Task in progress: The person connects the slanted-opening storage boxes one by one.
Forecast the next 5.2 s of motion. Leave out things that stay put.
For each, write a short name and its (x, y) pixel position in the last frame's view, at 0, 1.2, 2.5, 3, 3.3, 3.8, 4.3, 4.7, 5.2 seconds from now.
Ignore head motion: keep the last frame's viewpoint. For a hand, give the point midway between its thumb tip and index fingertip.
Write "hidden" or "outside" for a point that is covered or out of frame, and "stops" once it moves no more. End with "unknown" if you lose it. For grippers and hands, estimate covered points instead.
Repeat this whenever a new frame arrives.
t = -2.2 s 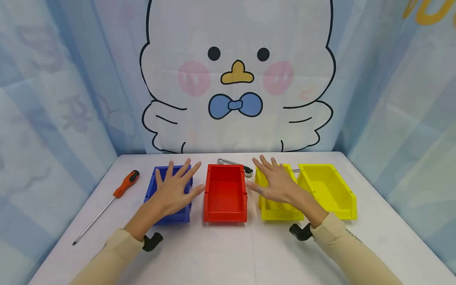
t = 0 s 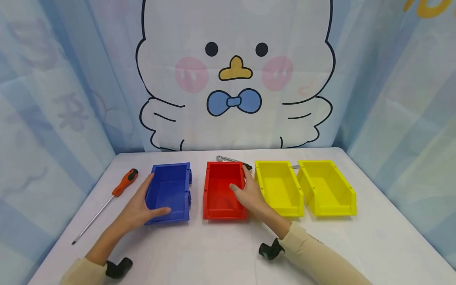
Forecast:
red storage box: (225, 191) (226, 191) (220, 184) (218, 180) (216, 177) (215, 179) stops
right hand: (238, 174) (244, 174) (238, 168) (235, 165) (234, 163) (233, 164) (232, 163) (231, 165) (208, 160)

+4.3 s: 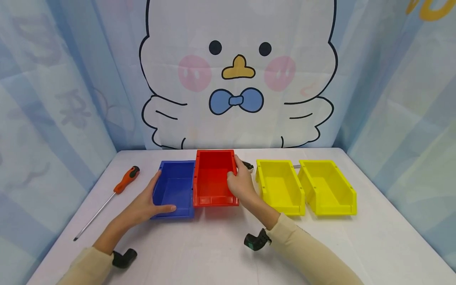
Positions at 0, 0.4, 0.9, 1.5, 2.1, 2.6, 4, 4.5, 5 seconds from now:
right hand: (234, 162) (233, 164) (211, 159) (199, 160) (196, 163) (197, 165) (197, 169) stops

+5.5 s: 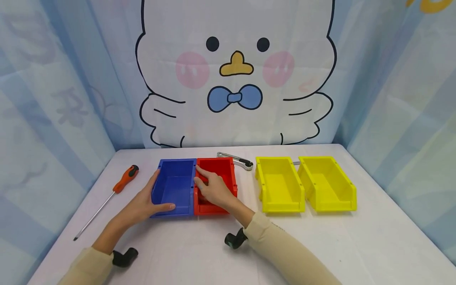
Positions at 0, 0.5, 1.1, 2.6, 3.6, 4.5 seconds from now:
yellow storage box: (280, 184) (280, 184) (280, 184) (280, 185) (269, 178) (261, 172)
left hand: (170, 185) (170, 186) (175, 175) (203, 185) stops
right hand: (197, 172) (196, 171) (228, 167) (293, 169) (283, 160) (276, 156)

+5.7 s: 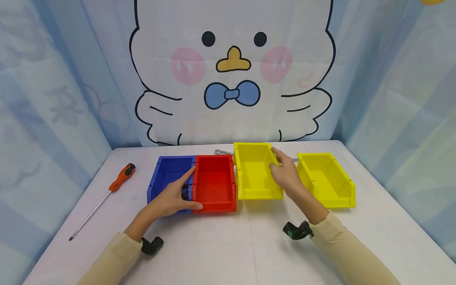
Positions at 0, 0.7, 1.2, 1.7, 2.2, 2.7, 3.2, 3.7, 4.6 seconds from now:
right hand: (273, 154) (273, 155) (262, 147) (238, 155) (235, 157) (235, 157) (235, 158) (234, 159) (234, 162)

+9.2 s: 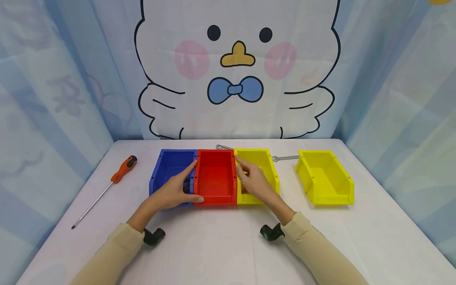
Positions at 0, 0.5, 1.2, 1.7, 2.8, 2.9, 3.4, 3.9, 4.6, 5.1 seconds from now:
yellow storage box: (325, 177) (325, 177) (325, 177) (325, 177) (325, 177) (326, 177) (327, 179) (322, 175) (305, 167) (301, 167)
left hand: (202, 177) (202, 177) (203, 175) (224, 169) (241, 182) (241, 182) stops
right hand: (236, 161) (236, 162) (239, 162) (277, 153) (339, 165) (339, 164) (338, 166) (334, 164) (320, 156) (315, 155)

